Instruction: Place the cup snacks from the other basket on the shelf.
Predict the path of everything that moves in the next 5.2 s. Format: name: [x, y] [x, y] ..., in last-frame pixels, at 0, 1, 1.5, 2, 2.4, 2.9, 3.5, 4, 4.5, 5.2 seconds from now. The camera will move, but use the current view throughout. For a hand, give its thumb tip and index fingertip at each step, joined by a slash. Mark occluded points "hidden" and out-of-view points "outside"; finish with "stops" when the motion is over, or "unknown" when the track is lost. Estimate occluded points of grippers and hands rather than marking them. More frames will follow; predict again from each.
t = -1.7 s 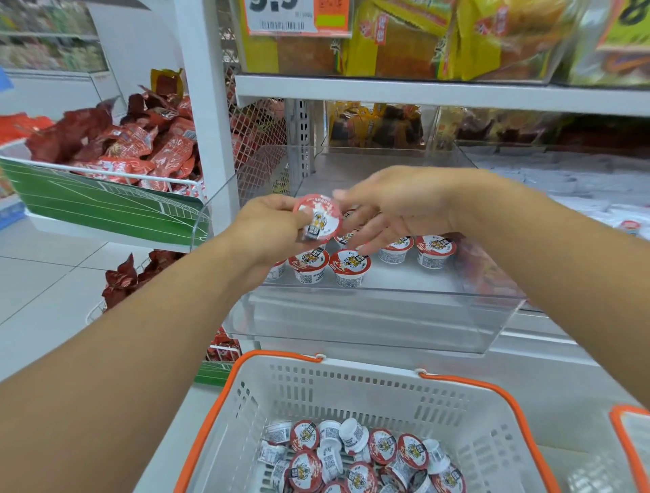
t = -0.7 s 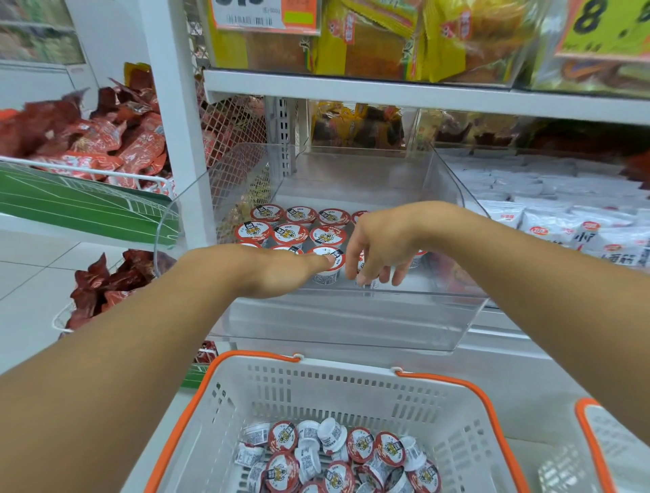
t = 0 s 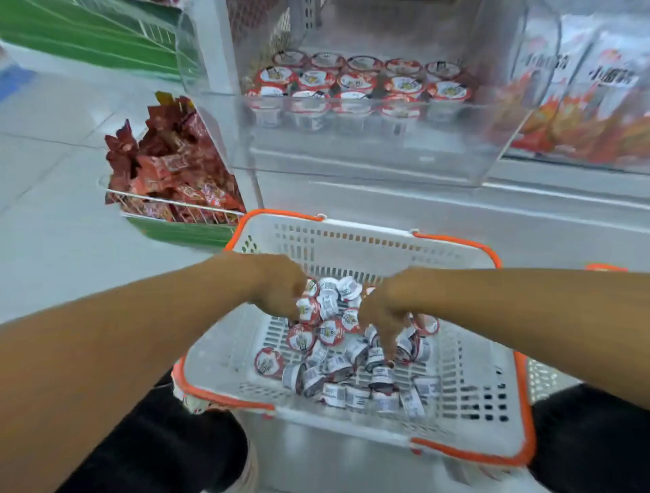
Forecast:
red-lidded white snack cup: hidden hidden hidden [364, 343] [387, 300] [431, 46] [448, 55] [438, 101] [447, 104] [445, 99]
red-lidded white snack cup: hidden hidden hidden hidden [354, 260] [348, 176] [335, 7] [315, 31] [307, 28] [308, 21]
red-lidded white snack cup: hidden hidden hidden [330, 307] [348, 224] outside outside outside outside outside
red-lidded white snack cup: hidden hidden hidden hidden [344, 285] [340, 131] [289, 52] [278, 71] [270, 69] [266, 63]
left hand: [302, 309]/[295, 293] [304, 346]/[288, 362] [338, 381]/[312, 374] [341, 305]/[343, 310] [352, 219]/[341, 227] [402, 26]/[406, 59] outside outside outside outside
right hand: [388, 361]/[377, 327] [371, 346]/[368, 331] [352, 371]/[357, 333] [341, 326]/[353, 319] [361, 294]/[359, 273] [400, 71]/outside [447, 61]/[439, 38] [449, 117]/[447, 91] [433, 128]/[435, 100] [397, 44]/[393, 36]

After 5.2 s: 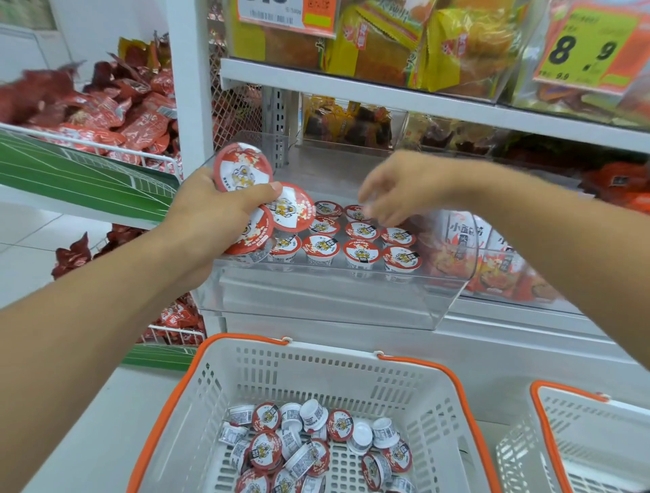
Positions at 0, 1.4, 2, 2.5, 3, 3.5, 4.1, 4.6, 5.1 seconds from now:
red-lidded white snack cup: [289, 207] [230, 268] stops
red-lidded white snack cup: [243, 170] [215, 179] [282, 241] [274, 273] stops
red-lidded white snack cup: [251, 234] [194, 220] [225, 209] [235, 210] [279, 203] [324, 276] stops
left hand: [281, 184]/[261, 174] [206, 143]/[198, 157] [221, 135]/[221, 178] [228, 136]/[227, 182] [236, 135]/[265, 163] [297, 228]/[272, 249] [324, 338]/[310, 339] outside/[259, 430] [277, 485]/[269, 454]
right hand: [359, 221]/[354, 210] [248, 251]/[258, 244] [283, 241]/[285, 246] [271, 273]/[289, 264] [275, 184]/[263, 199] [325, 263]/[336, 262] [339, 380]/[345, 383] outside/[375, 453] outside/[322, 459]

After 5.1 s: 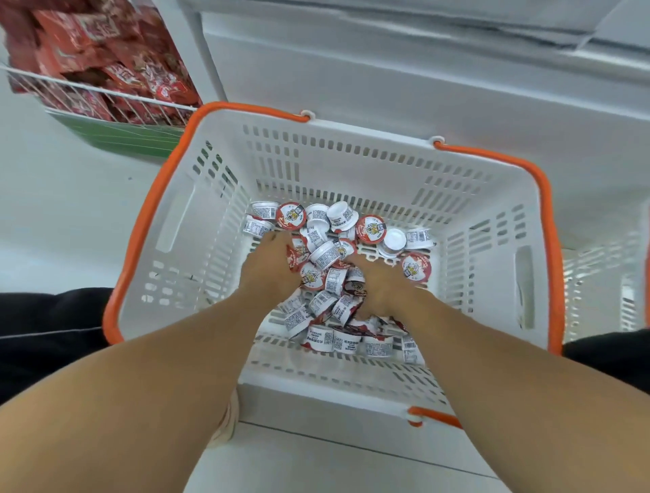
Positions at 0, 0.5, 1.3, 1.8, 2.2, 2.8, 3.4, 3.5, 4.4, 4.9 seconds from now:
red-lidded white snack cup: hidden hidden [442, 174] outside outside stops
red-lidded white snack cup: hidden hidden [412, 97] hidden hidden hidden outside outside outside outside
red-lidded white snack cup: hidden hidden [349, 164] outside outside outside outside outside outside outside
left hand: [300, 271]/[292, 245] [347, 322]/[339, 304] [434, 83]/[408, 111] unknown
right hand: [359, 322]/[348, 257] [377, 341]/[374, 302] [399, 78]/[382, 117] unknown

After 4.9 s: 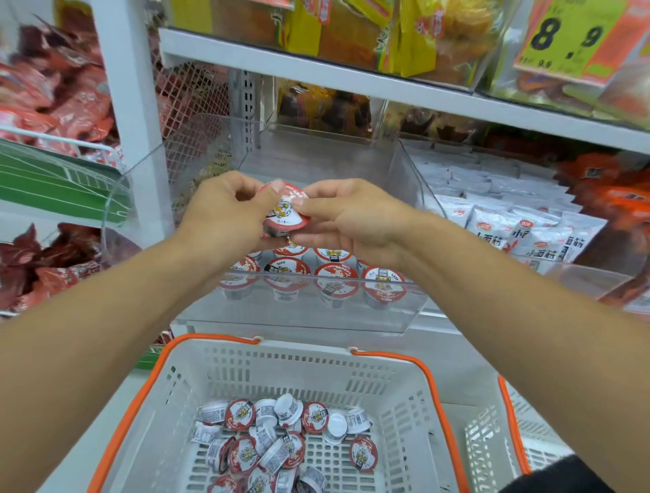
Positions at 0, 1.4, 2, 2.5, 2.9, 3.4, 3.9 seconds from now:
red-lidded white snack cup: [285, 208] [229, 179] stops
red-lidded white snack cup: hidden hidden hidden [319, 484] [355, 428] [303, 205] [264, 186]
red-lidded white snack cup: hidden hidden hidden outside [317, 422] [198, 190] [207, 192]
red-lidded white snack cup: hidden hidden hidden outside [265, 416] [169, 232] [163, 198]
left hand: [279, 177]/[276, 197] outside/[230, 429] outside/[235, 467] outside/[241, 475] [321, 400]/[301, 404] [202, 184]/[177, 208] [199, 182]/[181, 221]
right hand: [292, 208]/[288, 210] outside/[317, 435] outside/[297, 466] [295, 468]/[298, 471] [307, 411]/[300, 416] [284, 197]/[295, 194] [267, 197]/[262, 174]

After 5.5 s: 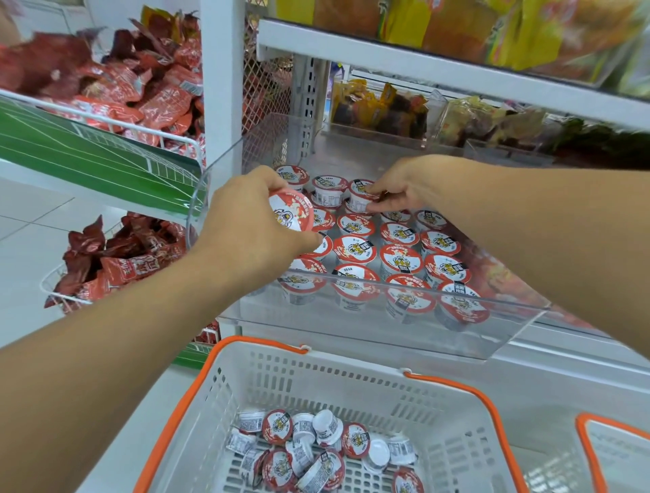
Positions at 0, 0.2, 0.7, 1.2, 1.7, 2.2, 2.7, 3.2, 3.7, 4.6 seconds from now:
red-lidded white snack cup: [289, 211] [305, 206] [414, 191] [401, 204] stops
red-lidded white snack cup: hidden hidden hidden hidden hidden hidden hidden hidden outside [437, 474]
red-lidded white snack cup: hidden hidden hidden hidden hidden hidden hidden hidden outside [370, 440]
left hand: [328, 237]/[293, 192] [348, 235]/[299, 166] [346, 227]/[321, 225] [342, 230]/[319, 242] [338, 228]/[320, 240] [358, 345]/[327, 353] outside outside outside [392, 450]/[346, 441]
right hand: [364, 193]/[368, 195] [365, 159]/[377, 179] [426, 185]/[418, 196] [421, 205]/[411, 202] [336, 201]/[324, 183] [442, 382]/[402, 357] outside outside outside outside/[414, 474]

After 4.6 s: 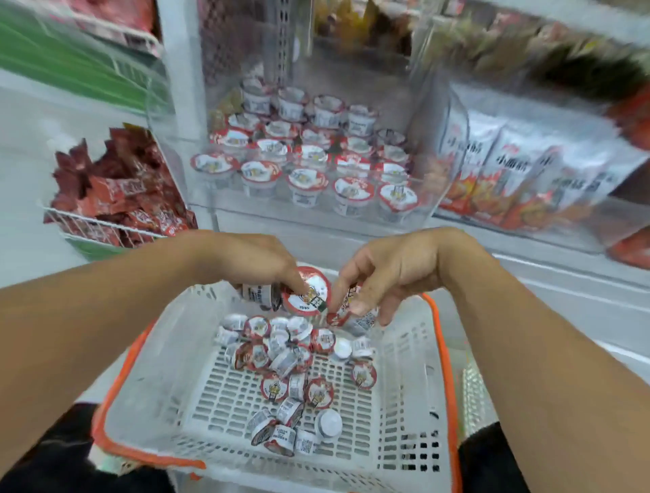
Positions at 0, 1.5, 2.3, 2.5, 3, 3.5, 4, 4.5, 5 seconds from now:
red-lidded white snack cup: [352, 310] [388, 126] hidden hidden hidden hidden [386, 127] [385, 139] hidden
red-lidded white snack cup: [306, 291] [300, 122] [244, 113] [255, 123] [248, 118] [242, 113] [242, 113] [242, 113] hidden
red-lidded white snack cup: [261, 295] [263, 118] [184, 64] [209, 76] [257, 84] [279, 123] [280, 124] [280, 124] hidden
left hand: [319, 293]/[289, 295] [302, 105]/[287, 105] [211, 82]/[192, 34] [221, 106]/[197, 24] [257, 115]/[238, 69] [251, 126]/[225, 155] [260, 124]/[242, 150] [233, 365]/[234, 326] [262, 371]/[258, 341]
right hand: [359, 322]/[338, 315] [398, 132]/[404, 112] [246, 99]/[258, 112] [249, 100]/[259, 107] [253, 80]/[252, 89] [280, 116]/[291, 116] [408, 120]/[411, 129] [310, 369]/[310, 349] [299, 456]/[306, 390]

